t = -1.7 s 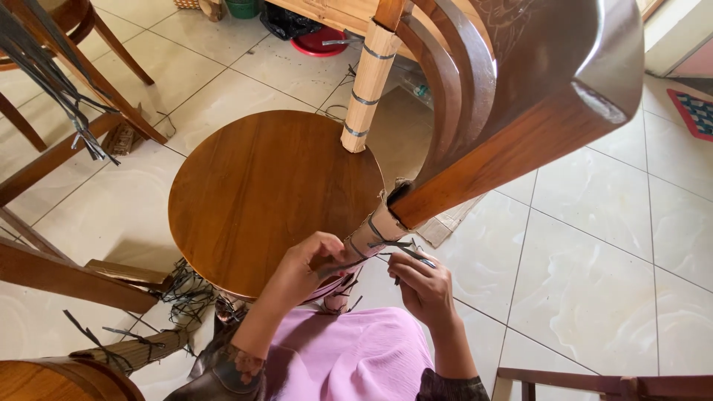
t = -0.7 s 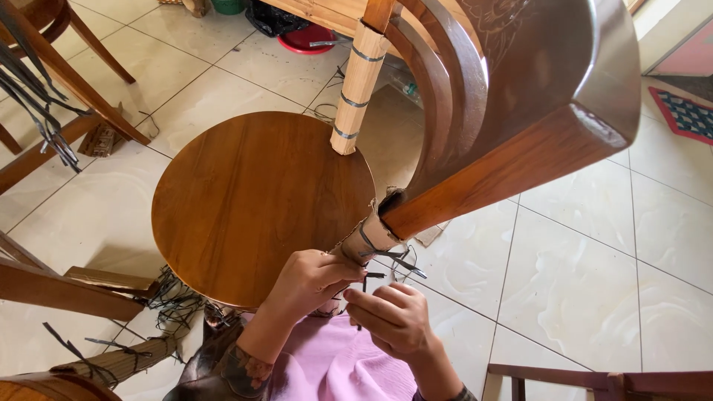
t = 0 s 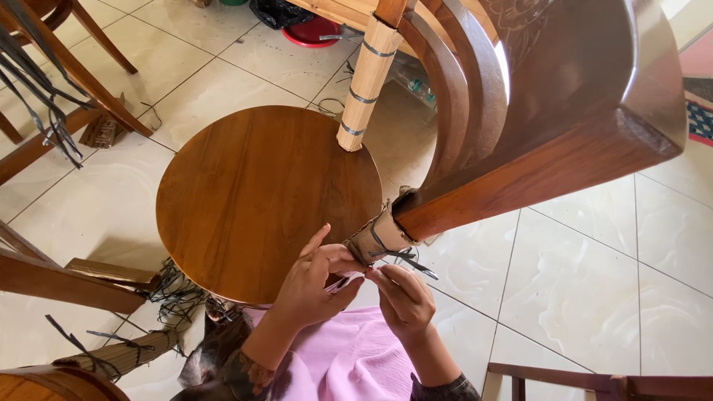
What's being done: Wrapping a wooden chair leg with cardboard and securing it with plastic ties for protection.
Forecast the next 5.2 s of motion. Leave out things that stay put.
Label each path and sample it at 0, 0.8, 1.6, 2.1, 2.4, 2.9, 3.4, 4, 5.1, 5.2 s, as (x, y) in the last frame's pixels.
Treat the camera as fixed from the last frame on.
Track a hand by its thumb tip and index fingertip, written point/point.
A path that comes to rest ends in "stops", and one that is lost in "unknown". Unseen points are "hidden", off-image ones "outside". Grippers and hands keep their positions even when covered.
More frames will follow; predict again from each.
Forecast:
black plastic tie: (365, 265) (359, 265) (384, 200) stops
left hand: (359, 277)/(348, 263) (357, 281)/(331, 245) (308, 260)/(300, 260) (266, 279)/(246, 274) (303, 275)/(284, 269) (316, 267)/(313, 264) (308, 384)/(304, 384) (307, 369)/(307, 357) (386, 231)/(379, 193) (383, 234)/(376, 193)
right hand: (373, 279)/(370, 272) (367, 279)/(365, 274) (391, 266)/(397, 262) (318, 294)/(347, 267) (337, 272)/(366, 251) (354, 250)/(377, 230) (319, 319)/(327, 311) (323, 327)/(320, 320) (407, 202)/(405, 205) (406, 200)/(403, 203)

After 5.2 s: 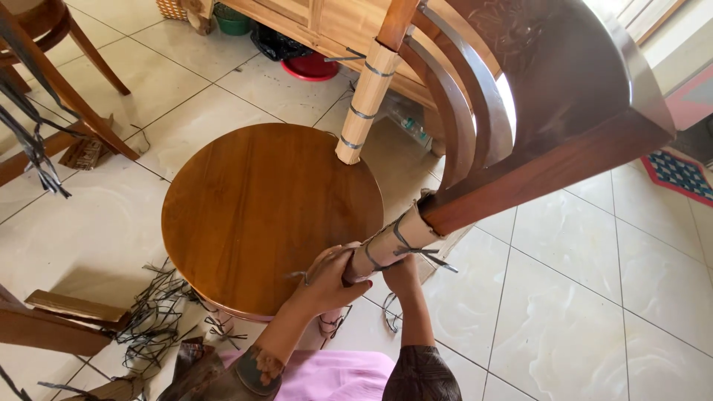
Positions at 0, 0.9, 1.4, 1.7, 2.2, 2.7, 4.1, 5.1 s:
black plastic tie: (329, 265) (367, 276) (360, 284) (352, 286) (373, 290) (362, 290) (359, 277) (356, 279)
left hand: (368, 287)/(362, 245) (351, 287)/(361, 272) (352, 293)/(346, 297) (345, 293)/(351, 287) (362, 288)/(361, 285) (357, 278)/(361, 282) (350, 261)/(345, 265) (353, 296)/(361, 289)
right hand: (392, 251)/(388, 255) (376, 280)/(375, 272) (358, 296)/(360, 277) (355, 294)/(351, 286) (386, 298)/(390, 284) (383, 275)/(400, 257) (372, 281)/(367, 278) (353, 291)/(354, 283)

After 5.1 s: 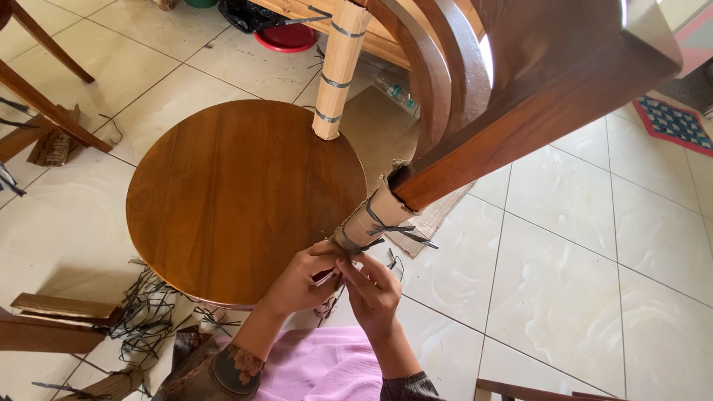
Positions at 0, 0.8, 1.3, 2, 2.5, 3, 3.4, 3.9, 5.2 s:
black plastic tie: (343, 258) (346, 260) (348, 263) (339, 260) (331, 254) (336, 246) (350, 267) (348, 281) (343, 260)
left hand: (342, 277)/(349, 269) (340, 272)/(347, 264) (348, 275)/(349, 272) (322, 255)/(323, 259) (314, 231)/(321, 235) (311, 219)/(316, 237) (335, 259)/(335, 275) (345, 279)/(355, 269) (337, 258)/(341, 256)
right hand: (341, 272)/(341, 263) (355, 260)/(351, 259) (362, 253)/(358, 260) (351, 268)/(338, 285) (338, 289)/(341, 295) (354, 276)/(359, 289) (356, 270)/(359, 286) (349, 304)/(351, 309) (357, 272)/(345, 269)

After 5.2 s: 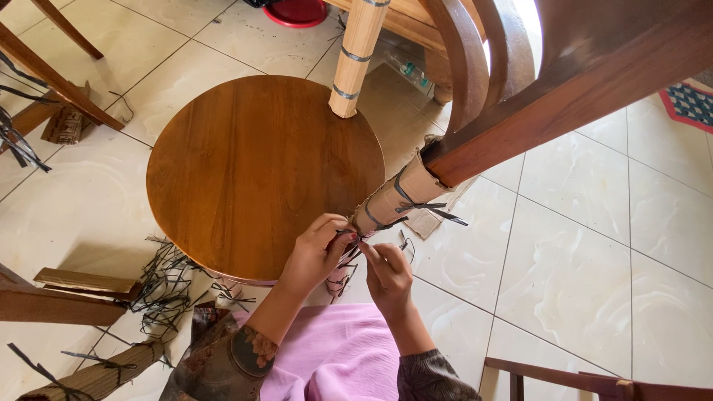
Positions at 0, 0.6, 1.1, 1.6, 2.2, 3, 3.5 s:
wooden chair with round seat: (266, 177) (266, 177) (266, 177) (266, 177) (266, 177) (290, 173) (330, 156)
black plastic tie: (355, 237) (351, 228) (357, 231) (360, 240) (365, 234) (398, 221) (398, 221)
left hand: (350, 234)/(354, 232) (350, 245)/(338, 209) (352, 249)/(338, 207) (348, 243)/(334, 227) (341, 233)/(330, 218) (249, 240)/(207, 223) (331, 267)/(279, 235)
right hand: (370, 249)/(358, 246) (370, 243)/(359, 240) (369, 249)/(358, 246) (376, 250)/(371, 255) (388, 247)/(396, 243) (350, 248)/(380, 226) (417, 201)/(435, 179)

